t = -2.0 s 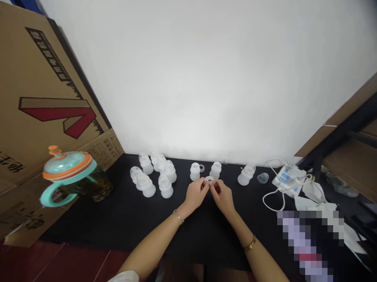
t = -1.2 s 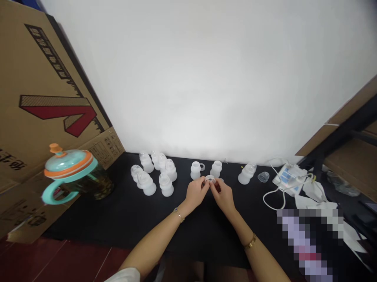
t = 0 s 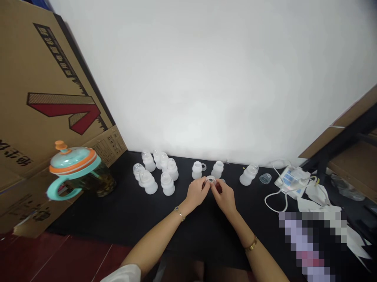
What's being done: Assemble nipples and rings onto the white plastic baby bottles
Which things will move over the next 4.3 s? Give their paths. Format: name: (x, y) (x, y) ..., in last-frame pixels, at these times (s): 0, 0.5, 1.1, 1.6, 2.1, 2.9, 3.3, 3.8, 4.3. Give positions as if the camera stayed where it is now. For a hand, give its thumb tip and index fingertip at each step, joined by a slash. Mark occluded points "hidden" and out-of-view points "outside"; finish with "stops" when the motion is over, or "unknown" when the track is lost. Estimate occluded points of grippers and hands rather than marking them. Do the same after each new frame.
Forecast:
left hand: (209, 180)/(207, 189) (209, 180)/(207, 189) (209, 181)/(207, 188) (208, 180)/(210, 177) (211, 181)/(211, 179) (211, 182)/(210, 185) (211, 182)/(209, 186) stops

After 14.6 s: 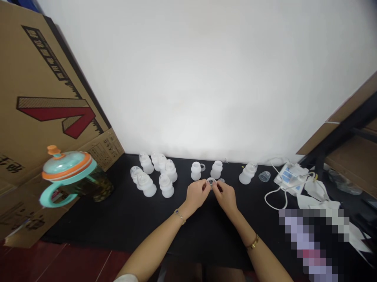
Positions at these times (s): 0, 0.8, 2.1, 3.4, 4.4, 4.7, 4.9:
left hand: (209, 182)/(206, 192) (209, 182)/(206, 190) (209, 183)/(209, 183) stops

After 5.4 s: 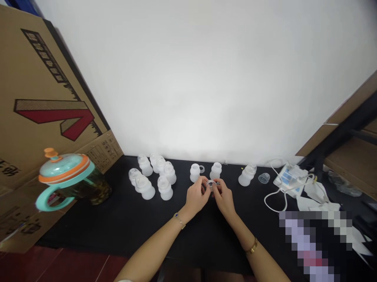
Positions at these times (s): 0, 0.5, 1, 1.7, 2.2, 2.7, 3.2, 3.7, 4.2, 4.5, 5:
white screw ring with clear nipple: (211, 185) (210, 186) (210, 186) (210, 185) (210, 184) (213, 179) (216, 178) (218, 177) (218, 175) (215, 176) (215, 177)
white plastic baby bottle: (195, 173) (195, 173) (195, 173) (195, 173) (195, 173) (195, 173) (195, 173) (198, 176) (203, 180) stops
left hand: (210, 184)/(209, 184) (209, 185)/(209, 185) (208, 185)/(208, 185) (209, 185)/(208, 185) (209, 185)/(208, 184) (203, 182)/(202, 173) (198, 176)/(189, 165) (199, 174)/(197, 169) (202, 175)/(204, 174) stops
right hand: (213, 184)/(211, 183) (211, 185)/(211, 187) (211, 186)/(212, 185) (211, 185)/(212, 184) (211, 185)/(212, 184) (214, 183)/(217, 175) (218, 180)/(217, 174) (221, 178)/(219, 173) (222, 178)/(220, 172) (218, 180)/(217, 173) (218, 181)/(217, 173)

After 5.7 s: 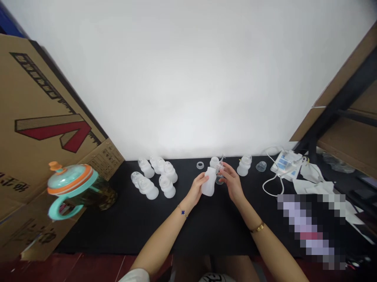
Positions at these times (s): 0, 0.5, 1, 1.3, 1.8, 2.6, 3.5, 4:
white plastic baby bottle: (209, 182) (212, 184) (212, 185) (212, 185) (213, 185) stops
left hand: (209, 176)/(211, 174) (212, 178)/(214, 178) (211, 178)/(214, 177) (212, 178)/(215, 178) (214, 180)/(215, 178) stops
right hand: (221, 170)/(221, 163) (218, 172)/(217, 165) (218, 171)/(216, 164) stops

